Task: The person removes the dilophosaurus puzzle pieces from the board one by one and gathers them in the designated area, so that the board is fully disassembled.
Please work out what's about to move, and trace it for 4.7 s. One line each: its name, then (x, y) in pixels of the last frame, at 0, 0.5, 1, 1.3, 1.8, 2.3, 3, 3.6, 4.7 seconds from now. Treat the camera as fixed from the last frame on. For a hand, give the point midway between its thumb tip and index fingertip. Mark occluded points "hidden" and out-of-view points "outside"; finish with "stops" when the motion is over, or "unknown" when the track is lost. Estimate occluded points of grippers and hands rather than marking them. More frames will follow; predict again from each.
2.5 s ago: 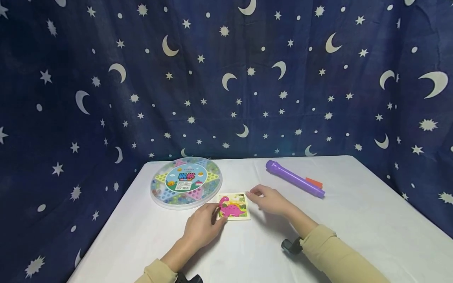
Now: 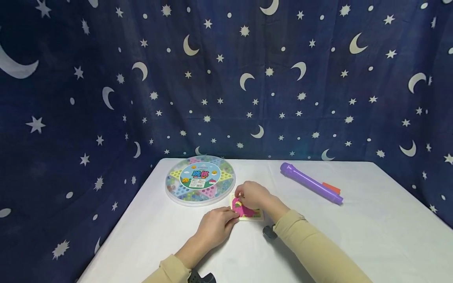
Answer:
pink dinosaur head puzzle piece: (237, 200) (236, 200) (238, 198) (238, 197) (242, 196) (257, 191) (267, 194) (268, 196) hidden
right hand: (240, 201) (240, 201) (239, 199) (238, 199) (242, 193) (259, 190) (268, 193) (270, 195) (258, 196)

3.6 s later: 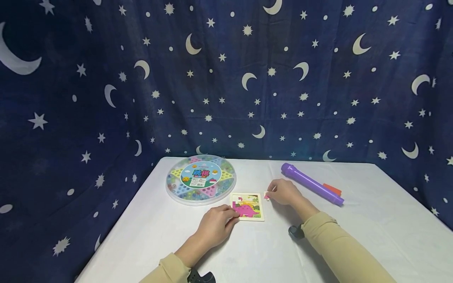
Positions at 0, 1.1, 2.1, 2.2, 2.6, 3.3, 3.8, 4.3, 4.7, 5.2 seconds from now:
right hand: (270, 195) (258, 196) (254, 199) (253, 199) (249, 200) (244, 202) (245, 202) stops

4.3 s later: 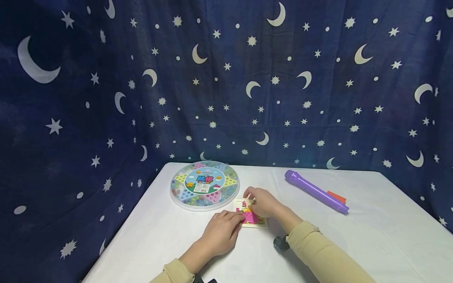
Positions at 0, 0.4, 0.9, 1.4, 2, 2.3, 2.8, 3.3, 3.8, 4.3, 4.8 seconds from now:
cream puzzle piece with pink tip: (248, 201) (248, 204) (250, 203) (254, 200) (259, 202) (267, 199) (278, 198) (284, 203) (284, 203) (284, 204) hidden
right hand: (248, 205) (249, 207) (251, 206) (255, 202) (264, 203) (271, 200) (281, 198) (288, 201) (291, 206) (290, 206) (272, 206)

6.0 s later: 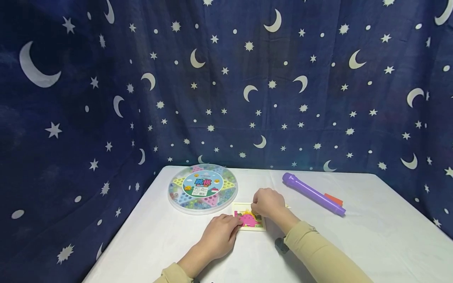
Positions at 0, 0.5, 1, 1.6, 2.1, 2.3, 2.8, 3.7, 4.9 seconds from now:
green foliage corner puzzle piece: hidden (256, 208) (255, 207) (258, 206) (263, 205) (267, 203) (281, 201) (298, 207) (297, 207)
right hand: (256, 209) (257, 207) (258, 210) (259, 207) (265, 204) (270, 203) (283, 200) (302, 206) (301, 208)

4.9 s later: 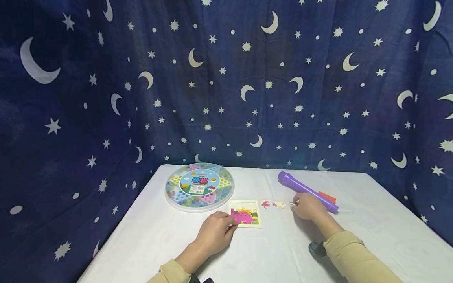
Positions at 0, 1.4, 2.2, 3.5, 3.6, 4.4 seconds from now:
right hand: (296, 206) (264, 203) (253, 206) (240, 214) stops

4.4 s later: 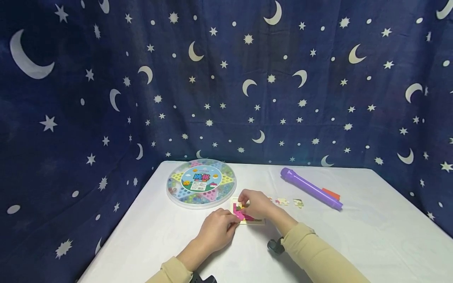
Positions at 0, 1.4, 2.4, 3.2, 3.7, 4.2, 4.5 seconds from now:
pink dinosaur neck puzzle piece: (239, 207) (252, 205) (271, 210) (271, 210) (270, 210) hidden hidden
right hand: (242, 209) (254, 204) (276, 211) (276, 211) (274, 210) (255, 207) (251, 208)

